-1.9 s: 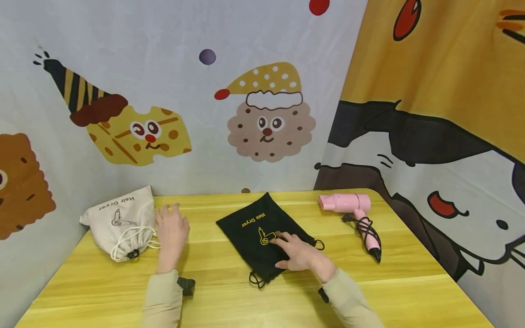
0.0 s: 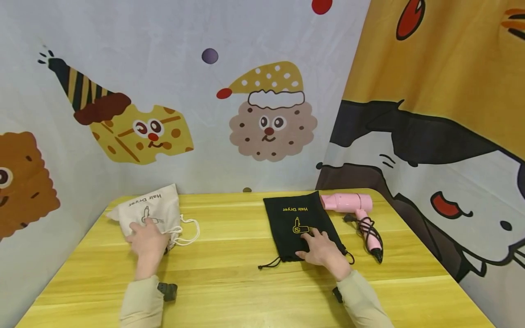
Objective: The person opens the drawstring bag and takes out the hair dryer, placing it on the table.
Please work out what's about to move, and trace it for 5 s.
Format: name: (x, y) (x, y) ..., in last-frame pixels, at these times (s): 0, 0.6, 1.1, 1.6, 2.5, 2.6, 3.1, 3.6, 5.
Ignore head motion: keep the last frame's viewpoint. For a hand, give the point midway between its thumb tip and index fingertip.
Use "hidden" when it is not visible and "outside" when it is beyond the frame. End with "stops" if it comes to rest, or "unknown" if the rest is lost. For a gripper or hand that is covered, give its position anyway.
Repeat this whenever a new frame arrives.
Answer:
beige drawstring bag: (148, 220) (176, 218) (199, 218) (215, 219) (235, 220) stops
left hand: (157, 230) (182, 229) (203, 231) (219, 232) (236, 232) (235, 232) (228, 245) (222, 249) (223, 252)
right hand: (301, 246) (301, 246) (301, 245) (301, 245) (301, 245) (298, 245) (260, 240) (245, 249) (243, 249)

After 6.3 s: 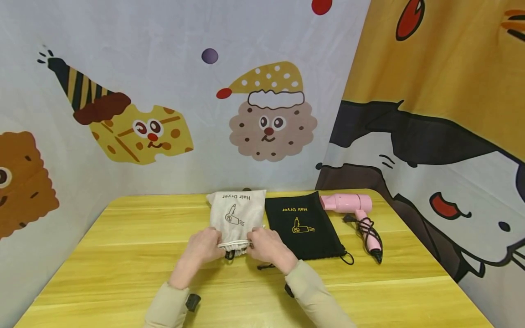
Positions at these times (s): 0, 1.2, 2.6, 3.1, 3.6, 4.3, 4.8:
right hand: (252, 249) (252, 244) (257, 242) (260, 242) stops

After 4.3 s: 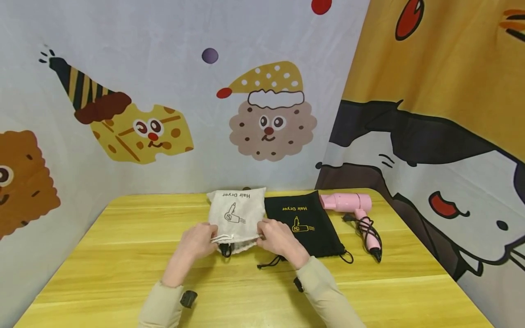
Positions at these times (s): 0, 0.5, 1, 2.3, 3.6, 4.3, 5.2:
left hand: (213, 246) (215, 243) (213, 246) (209, 246) (205, 249) (207, 248) (227, 241)
right hand: (262, 240) (263, 239) (265, 238) (267, 239) (270, 238) (264, 244) (244, 223)

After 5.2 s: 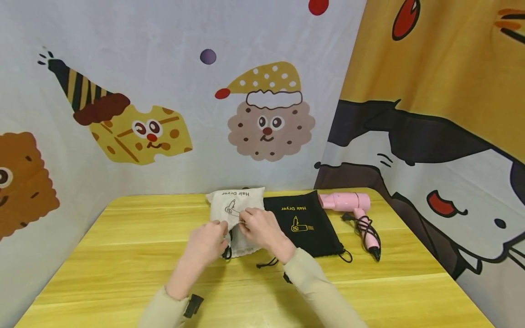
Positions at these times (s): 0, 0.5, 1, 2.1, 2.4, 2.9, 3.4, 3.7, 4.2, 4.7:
beige drawstring bag: (236, 220) (236, 219) (234, 221) (232, 222) (232, 222) (233, 228) (233, 232) (233, 232) stops
left hand: (226, 241) (232, 243) (216, 239) (217, 241) (215, 244) (209, 245) (206, 249) (206, 248) (204, 250) (201, 249)
right hand: (243, 223) (241, 216) (228, 224) (258, 223) (263, 221) (273, 212) (275, 218) (277, 218) (282, 216) (288, 218)

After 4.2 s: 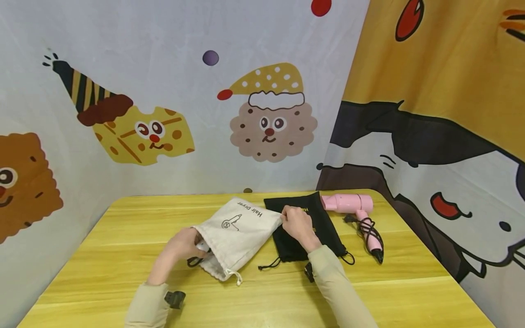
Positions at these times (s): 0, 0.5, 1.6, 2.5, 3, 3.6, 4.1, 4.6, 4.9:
left hand: (206, 251) (202, 250) (204, 248) (203, 248) (203, 249) (203, 249) (201, 248) (199, 248) (194, 248)
right hand: (283, 217) (289, 219) (268, 207) (242, 204) (243, 205) (250, 206) (256, 204) (260, 203) (263, 204)

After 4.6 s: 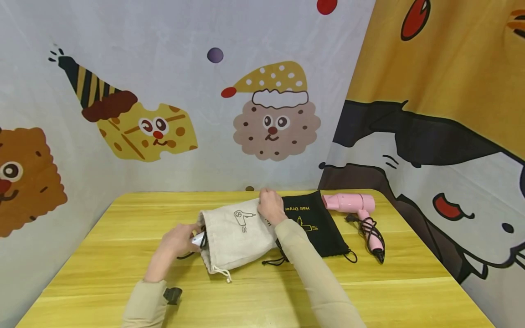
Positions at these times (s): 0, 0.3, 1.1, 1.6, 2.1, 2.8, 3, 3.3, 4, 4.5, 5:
beige drawstring bag: (239, 234) (240, 232) (239, 234) (231, 230) stops
white hair dryer with black cord: (199, 240) (196, 240) (198, 240) (196, 238) (197, 235) (192, 236) (191, 237) (191, 237) (192, 236) (192, 237) (187, 243)
left hand: (201, 245) (197, 245) (199, 245) (197, 244) (196, 247) (187, 248) (185, 249) (183, 245) (190, 239) (189, 242) (182, 248)
right hand: (263, 202) (265, 202) (265, 217) (264, 228) (264, 233) (262, 234) (262, 235) (261, 233) (250, 220) stops

